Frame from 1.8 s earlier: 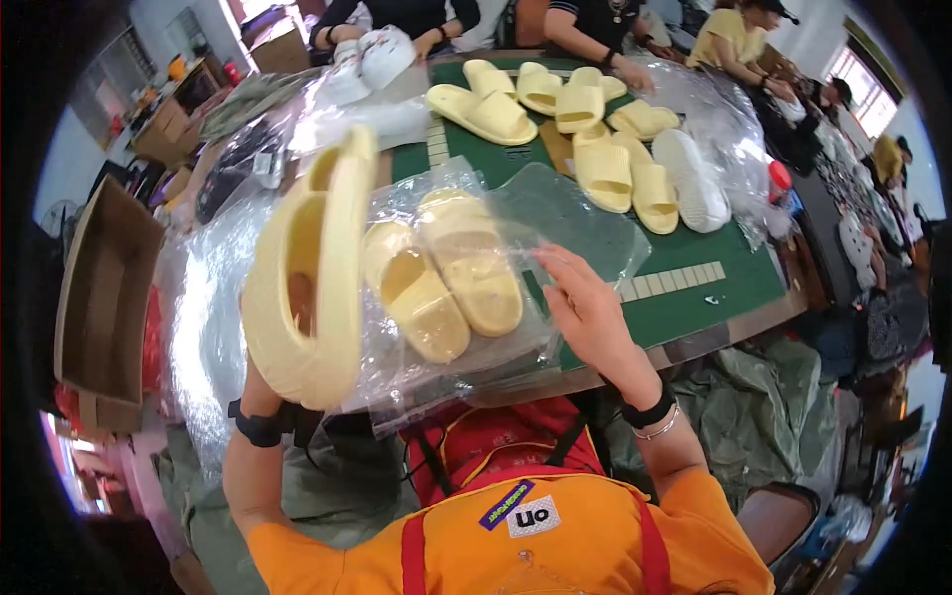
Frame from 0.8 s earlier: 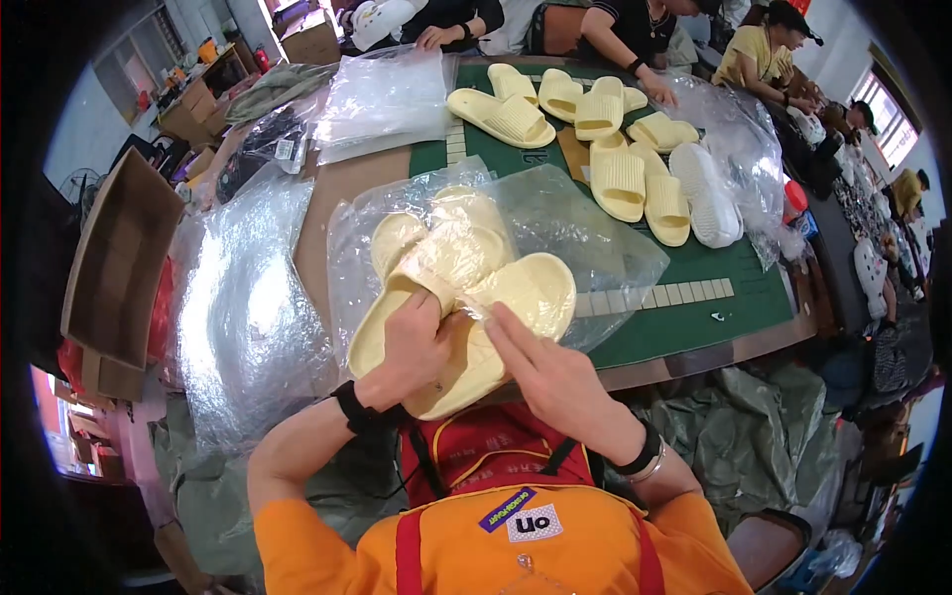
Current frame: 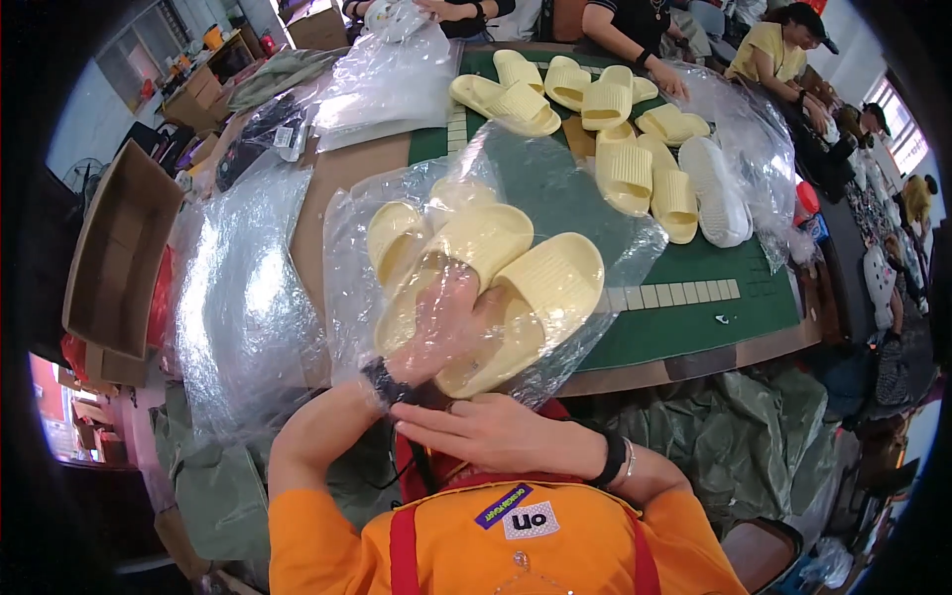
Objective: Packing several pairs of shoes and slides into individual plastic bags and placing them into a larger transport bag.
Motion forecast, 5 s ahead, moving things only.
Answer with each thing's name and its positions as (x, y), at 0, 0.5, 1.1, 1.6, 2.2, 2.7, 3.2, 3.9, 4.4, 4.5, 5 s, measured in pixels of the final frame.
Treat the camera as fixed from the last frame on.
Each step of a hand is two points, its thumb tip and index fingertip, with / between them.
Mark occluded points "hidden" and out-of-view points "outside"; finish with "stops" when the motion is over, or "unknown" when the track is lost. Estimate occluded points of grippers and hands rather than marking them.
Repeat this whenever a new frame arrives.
pair of yellow slides: (491, 300) (500, 255) (504, 262) (527, 261) (521, 276) (315, 369) (262, 423) (251, 468) (292, 326) (292, 363) (314, 497)
clear plastic bag: (513, 275) (482, 286) (484, 313) (519, 298) (508, 322) (325, 387) (275, 433) (265, 478) (292, 349) (291, 383) (314, 504)
large green woven sack: (238, 491) (238, 491) (238, 491) (238, 491) (238, 491) (238, 491) (238, 491) (238, 491) (238, 491) (189, 539) (181, 532)
left hand: (496, 294)/(487, 271) (524, 245)/(505, 240) (288, 267)/(296, 258) (478, 265)/(461, 220) (450, 383)/(427, 264) (327, 465)/(301, 425) (304, 503)/(298, 467) (324, 513)/(315, 496) (275, 499)/(289, 486) (253, 504)/(262, 490) (205, 469)/(205, 469)
right hand: (458, 439)/(408, 419) (462, 440)/(386, 415) (586, 344)/(577, 335) (592, 312)/(580, 303) (606, 314)/(571, 301) (369, 409)/(376, 356) (310, 474)/(301, 436) (288, 517)/(284, 500) (371, 411)/(377, 381) (358, 432)/(361, 401) (357, 513)/(350, 500)

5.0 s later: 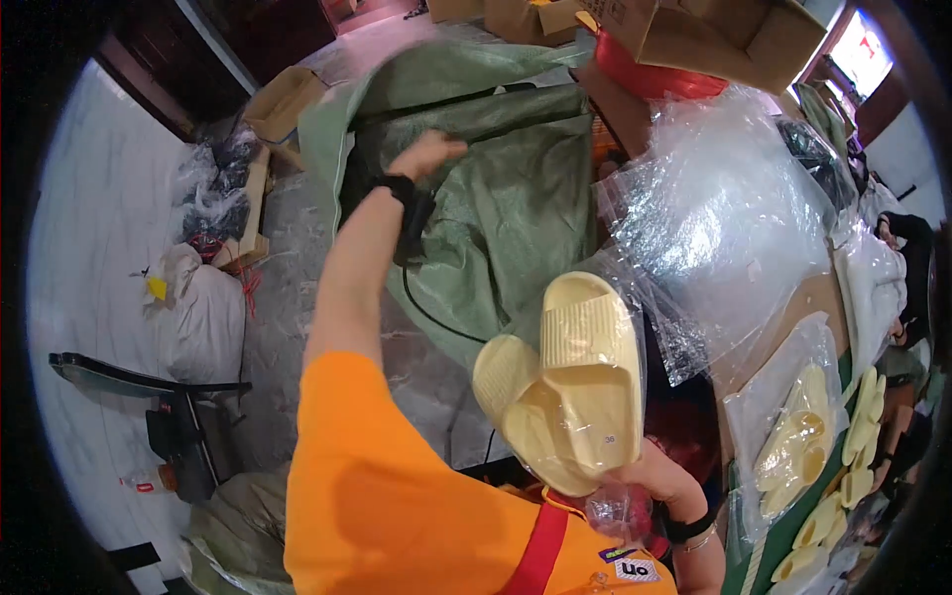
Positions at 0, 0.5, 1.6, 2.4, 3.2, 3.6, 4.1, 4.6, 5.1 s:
pair of yellow slides: (568, 387) (574, 348) (477, 275) (540, 257) stops
clear plastic bag: (576, 405) (584, 368) (488, 289) (614, 293) hidden hidden hidden hidden hidden
pair of yellow slides: (814, 538) (814, 538) (814, 538) (814, 538) (814, 538) (814, 538) (807, 534) (783, 534) (776, 535)
large green woven sack: (461, 186) (461, 167) (455, 198) (573, 215) stops
left hand: (465, 149)/(456, 143) (533, 334)/(552, 298) (582, 383)/(605, 355) (585, 360)/(624, 339) (750, 423)/(786, 398) (755, 500)/(783, 500) (736, 492)/(760, 492) (743, 482)/(764, 488) (762, 452)/(786, 456)
right hand: (604, 477)/(591, 442) (644, 447)/(620, 395) (526, 316)/(517, 293) (633, 406)/(634, 360) (810, 528)/(817, 512) (809, 538)/(813, 536) (797, 535)/(822, 528) (797, 535)/(793, 533) (787, 535)/(794, 528)

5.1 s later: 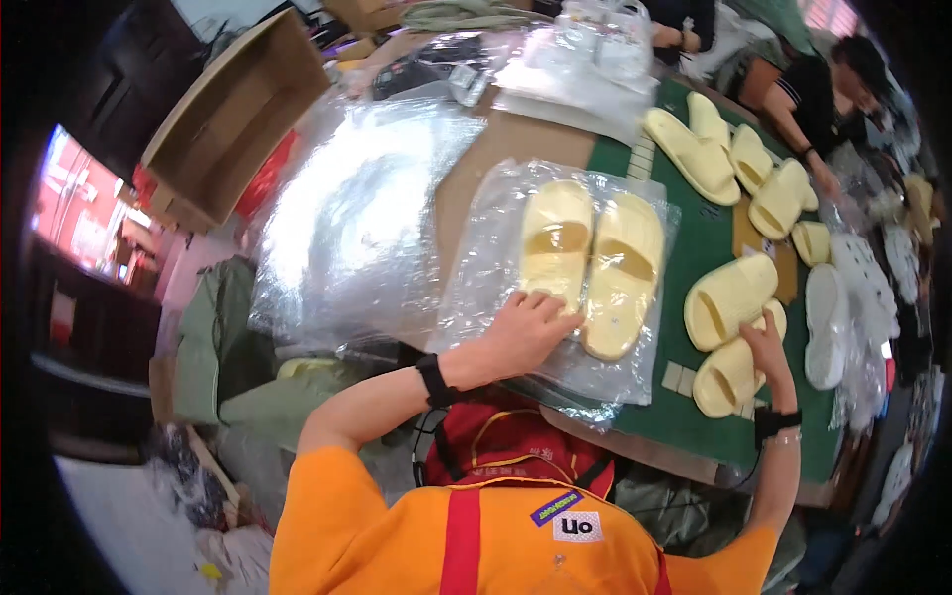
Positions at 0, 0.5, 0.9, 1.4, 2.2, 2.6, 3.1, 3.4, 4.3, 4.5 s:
bagged pair of yellow slides: (591, 268) (591, 271) (591, 267) (363, 286) (240, 409) (292, 397) (306, 389) (306, 389) hidden hidden
clear plastic bag: hidden hidden hidden hidden hidden hidden hidden (372, 228) (531, 206) (559, 226)
large green woven sack: (253, 372) (253, 372) (253, 372) (253, 372) (233, 373) (228, 371) (274, 366) stops
left hand: (547, 331)/(576, 309) (532, 278)/(511, 250) (567, 299)/(544, 268) (358, 352)/(362, 300) (227, 411)/(232, 378) (295, 349)/(297, 320) (229, 322)/(230, 320) (323, 295)/(325, 263) (502, 267)/(505, 262) (552, 290)/(551, 289)
right hand: (743, 325)/(753, 306) (631, 373)/(646, 329) (617, 372)/(637, 335) (453, 461)/(441, 387) (353, 439)/(344, 437) (346, 444)/(336, 445) (388, 404)/(377, 386) (430, 382)/(424, 365) (518, 361)/(542, 304) (556, 370)/(550, 325)

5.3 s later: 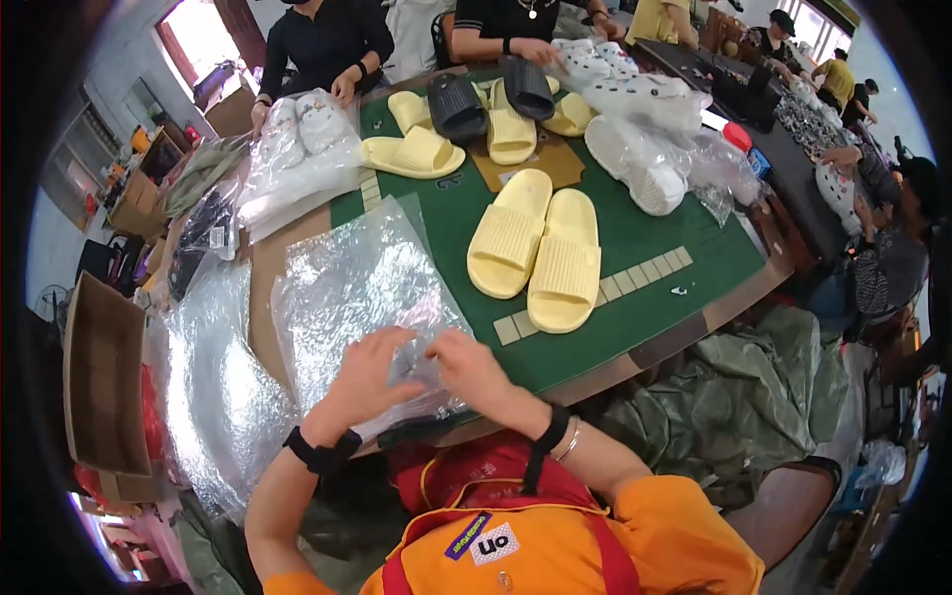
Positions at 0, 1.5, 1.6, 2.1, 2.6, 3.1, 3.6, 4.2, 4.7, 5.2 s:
pair of yellow slides: (537, 248) (236, 281) (222, 324) (264, 395) (253, 383) (334, 484) (359, 447) (364, 428) (363, 387) (364, 316)
clear plastic bag: (369, 312) (374, 327) (374, 330) (373, 330) (362, 338) (346, 312) (348, 301) (328, 340) (335, 345) (349, 353)
left hand: (409, 370)/(401, 330) (205, 314)/(203, 278) (205, 363)/(195, 333) (260, 403)/(250, 379) (239, 393)/(233, 382) (317, 492)/(323, 467) (331, 454)/(329, 429) (333, 435)/(326, 409) (336, 389)/(331, 385) (339, 309)/(334, 310)
right hand: (441, 359)/(430, 353) (475, 342)/(477, 336) (475, 332)/(476, 326) (486, 340)/(476, 338) (445, 346)/(443, 335) (415, 339)/(414, 330) (407, 334)/(386, 328) (411, 340)/(374, 325) (403, 428)/(356, 422) (416, 510)/(373, 517)

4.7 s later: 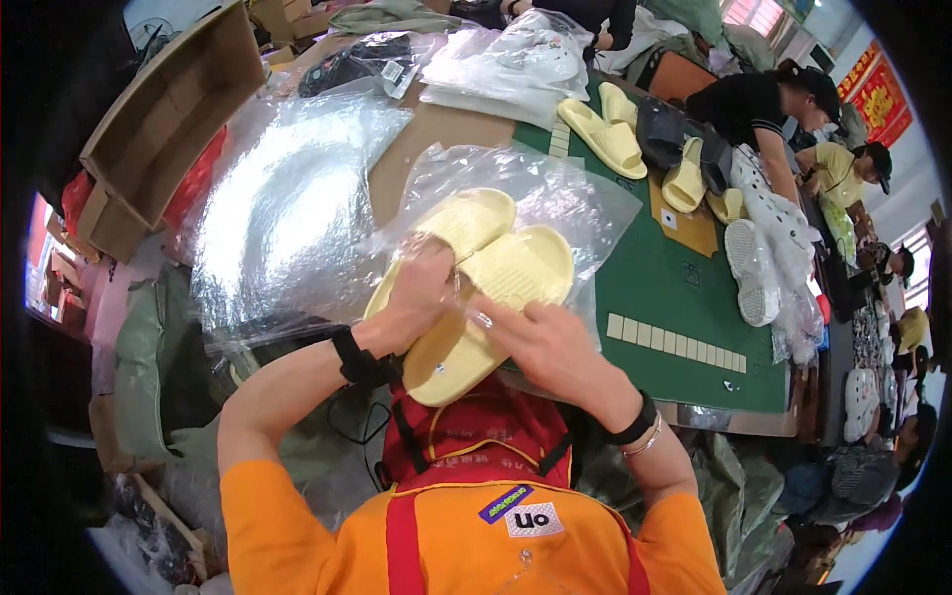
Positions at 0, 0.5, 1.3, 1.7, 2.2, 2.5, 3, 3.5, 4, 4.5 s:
pair of yellow slides: (473, 290) (518, 230) (535, 236) (521, 232) (529, 214) (464, 198) (201, 287) (167, 435) (211, 390) (234, 414)
clear plastic bag: (513, 238) (513, 252) (529, 255) (519, 249) (527, 238) (459, 220) (199, 316) (168, 440) (210, 391) (234, 414)
large green woven sack: (201, 379) (201, 379) (201, 379) (201, 379) (201, 379) (201, 379) (201, 379) (172, 409) (185, 392) (202, 372)
left hand: (456, 274)/(449, 268) (506, 211)/(495, 209) (393, 184)/(401, 203) (460, 238)/(433, 205) (450, 229)/(460, 222) (362, 273)/(401, 269) (196, 360)/(196, 339) (155, 458)/(135, 426) (220, 364)/(217, 360) (231, 385)/(228, 364)
right hand: (514, 350)/(482, 317) (479, 432)/(439, 417) (547, 320)/(555, 308) (527, 305)/(531, 292) (502, 284)/(498, 260) (424, 317)/(446, 274) (273, 424)/(268, 373) (292, 454)/(287, 447) (283, 474)/(283, 466) (297, 396)/(280, 361)

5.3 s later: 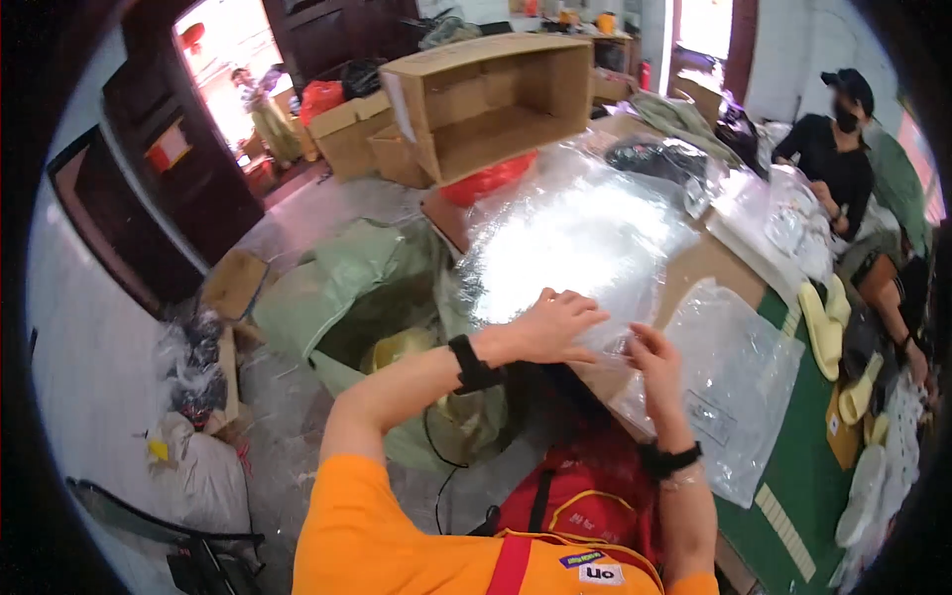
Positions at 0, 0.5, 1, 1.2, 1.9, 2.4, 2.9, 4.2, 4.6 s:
clear plastic bag: (580, 275) (704, 377) (721, 426) (723, 429) (758, 447) (773, 442) (773, 442) (745, 460) (754, 471)
pair of black slides: (867, 342) (867, 342) (867, 342) (867, 342) (867, 342) (867, 342) (864, 368) (774, 309) (706, 359)
left hand: (589, 357)/(605, 315) (731, 405)/(754, 382) (777, 454)/(788, 452) (763, 453)/(775, 455) (789, 443)/(791, 460) (864, 345)/(875, 327) (871, 377)/(883, 357) (785, 282)/(789, 282) (703, 342)/(724, 329)
right hand: (631, 340)/(630, 327) (748, 408)/(750, 401) (795, 473)/(799, 465) (798, 490)/(802, 481) (756, 539)/(766, 511) (719, 549)/(736, 526) (729, 541)/(751, 520) (746, 540)/(760, 526) (764, 556)/(770, 542)

